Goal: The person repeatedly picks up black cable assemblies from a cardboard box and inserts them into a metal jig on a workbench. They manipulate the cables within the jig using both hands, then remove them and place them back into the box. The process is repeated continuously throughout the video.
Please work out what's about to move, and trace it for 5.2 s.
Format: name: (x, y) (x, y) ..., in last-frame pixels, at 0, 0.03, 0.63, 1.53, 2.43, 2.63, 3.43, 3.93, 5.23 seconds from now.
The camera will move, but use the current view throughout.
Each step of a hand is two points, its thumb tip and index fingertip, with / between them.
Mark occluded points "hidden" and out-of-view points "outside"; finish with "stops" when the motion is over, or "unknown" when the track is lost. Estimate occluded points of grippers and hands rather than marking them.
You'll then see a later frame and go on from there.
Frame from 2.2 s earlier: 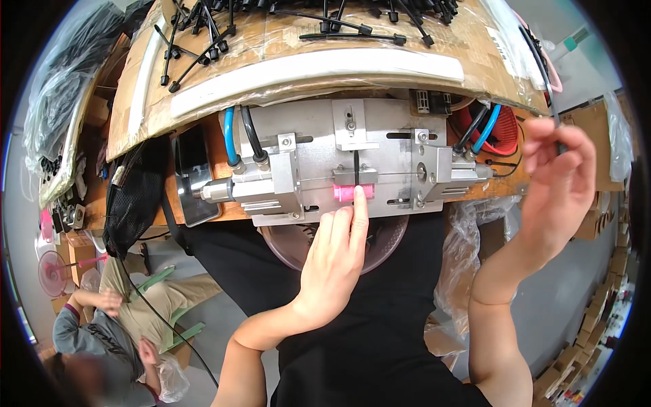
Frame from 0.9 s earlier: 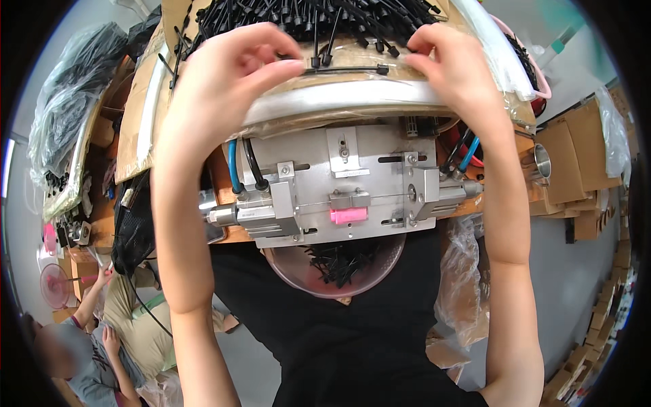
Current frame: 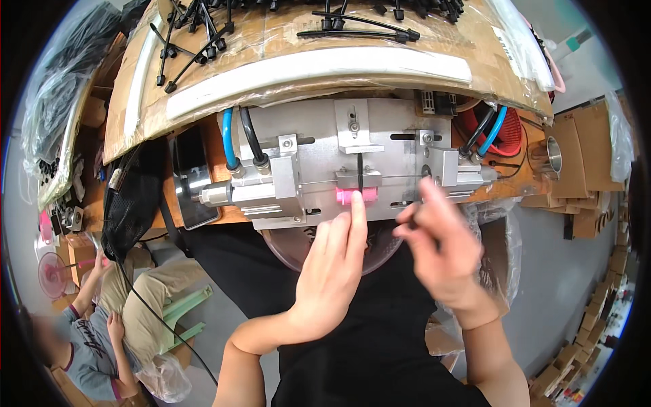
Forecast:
black cable assembly: (425, 183) (413, 179) (366, 193) hidden hidden hidden hidden hidden hidden
black cable assembly: (197, 57) (197, 57) (197, 57) (367, 189) hidden hidden hidden hidden hidden
black cable assembly: (359, 34) (359, 34) (359, 34) (532, 56) (363, 195) (362, 201) hidden hidden hidden
black cable assembly: hidden hidden hidden (247, 42) (261, 49) (285, 122) (364, 192) hidden hidden
black cable assembly: hidden hidden hidden hidden hidden hidden outside (550, 21) hidden
black cable assembly: hidden hidden hidden hidden hidden hidden (241, 11) (274, 12) (285, 45)
left hand: (349, 243)/(360, 190) (350, 244)/(360, 190) (196, 124)/(189, 84) (357, 239)/(369, 196) (287, 56)/(264, 45) (309, 207)/(314, 177) (308, 67)/(292, 30) (284, 40)/(273, 32) (263, 145)/(280, 101)
right hand: (413, 217)/(430, 178) (394, 230)/(406, 189) (384, 229)/(387, 174) (590, 105)/(551, 64) (358, 236)/(362, 196) (400, 156)/(390, 124) outside (561, 30)/(563, 28) outside

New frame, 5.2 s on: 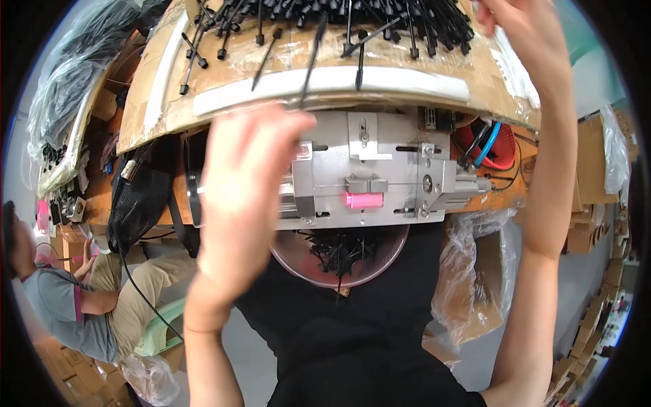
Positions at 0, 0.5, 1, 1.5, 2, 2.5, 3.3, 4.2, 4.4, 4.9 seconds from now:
black cable assembly: (312, 63) (369, 189) hidden hidden hidden hidden hidden hidden hidden hidden
black cable assembly: hidden (539, 84) (365, 202) (363, 197) (363, 197) hidden hidden hidden hidden hidden
black cable assembly: (265, 59) (265, 59) (265, 59) (244, 51) (283, 71) (366, 190) hidden hidden hidden hidden
black cable assembly: hidden hidden hidden hidden hidden (539, 101) (365, 200) hidden hidden hidden
black cable assembly: hidden hidden hidden hidden hidden hidden (318, 34) (365, 191) (367, 198) hidden
black cable assembly: hidden hidden hidden hidden hidden hidden hidden (517, 114) (402, 205) (366, 201)
left hand: (282, 150)/(302, 112) (356, 240)/(370, 192) (234, 51)/(251, 44) (244, 62)/(248, 57) (257, 161)/(283, 94) (356, 241)/(369, 198) (300, 66)/(303, 51) (355, 242)/(367, 195) (350, 257)/(356, 206) (333, 265)/(339, 215)
right hand: outside (556, 137)/(538, 102) (362, 245)/(366, 206) (411, 142)/(401, 110) (442, 4)/outside (517, 151)/(527, 123) (379, 230)/(384, 183) (498, 187)/(505, 138) (385, 251)/(401, 210) (360, 241)/(367, 202)

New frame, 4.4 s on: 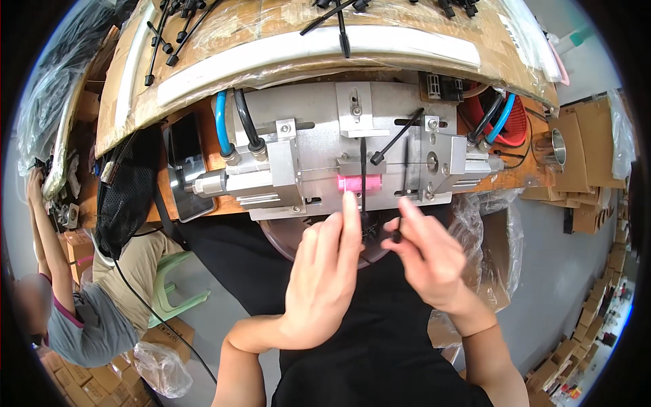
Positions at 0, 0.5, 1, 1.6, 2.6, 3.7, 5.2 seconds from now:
black cable assembly: (404, 188) (363, 183) (364, 182) hidden hidden hidden hidden
black cable assembly: (397, 136) (397, 136) (397, 136) (371, 145) hidden hidden hidden
black cable assembly: (342, 26) (342, 26) (342, 26) (374, 33) hidden hidden hidden
black cable assembly: (331, 14) (331, 14) (331, 14) (367, 35) hidden hidden hidden
black cable assembly: hidden hidden hidden hidden outside outside (363, 181)
left hand: (347, 246)/(350, 191) (328, 255)/(331, 202) (332, 256)/(335, 201) (346, 15)/(374, 8) (204, 67)/(231, 45) (236, 41)/(250, 23) (331, 242)/(323, 186)
right hand: (386, 239)/(402, 196) (359, 226)/(363, 185) (361, 226)/(363, 184) (396, 163)/(403, 159) outside unknown

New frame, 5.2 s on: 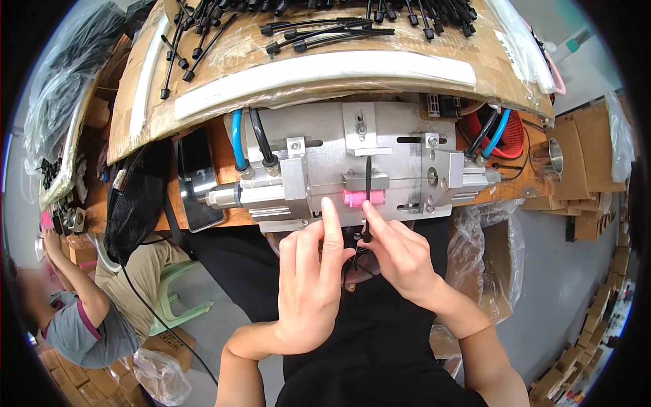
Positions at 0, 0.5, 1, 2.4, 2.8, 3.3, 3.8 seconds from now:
black cable assembly: (323, 34) (315, 33) (231, 74) hidden hidden hidden hidden
black cable assembly: (344, 37) (344, 37) (325, 43) (370, 199) hidden hidden hidden
black cable assembly: hidden hidden hidden (348, 67) (372, 185) (371, 213) hidden
black cable assembly: hidden hidden hidden hidden hidden (381, 201) (369, 206)
black cable assembly: hidden hidden hidden (310, 22) (310, 22) (308, 22) (307, 92)
left hand: (336, 253)/(331, 200) (276, 43)/(280, 30) (198, 137)/(206, 109) (312, 168)/(340, 99) (360, 237)/(371, 192) (281, 40)/(279, 20) (301, 194)/(319, 129)
right hand: (367, 239)/(369, 199) (348, 41)/(339, 10) (311, 29)/(313, 22) (374, 237)/(390, 177) (452, 21)/(451, 14) (373, 246)/(382, 214) (454, 110)/(453, 78)

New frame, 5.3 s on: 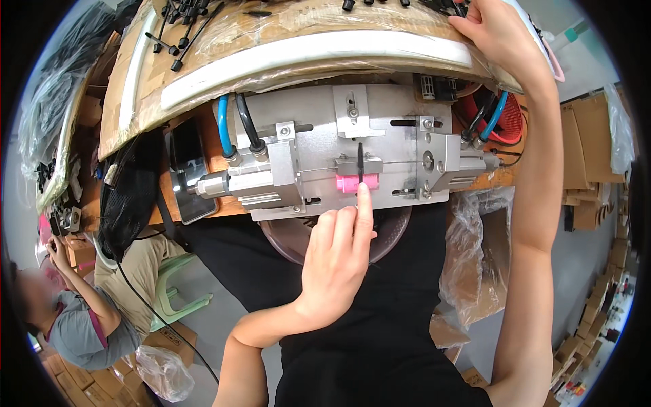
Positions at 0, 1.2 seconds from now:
black cable assembly: (448, 8) (470, 27)
left hand: (363, 228)/(364, 185) (340, 237)/(352, 182)
right hand: (466, 11)/outside (496, 48)/(499, 35)

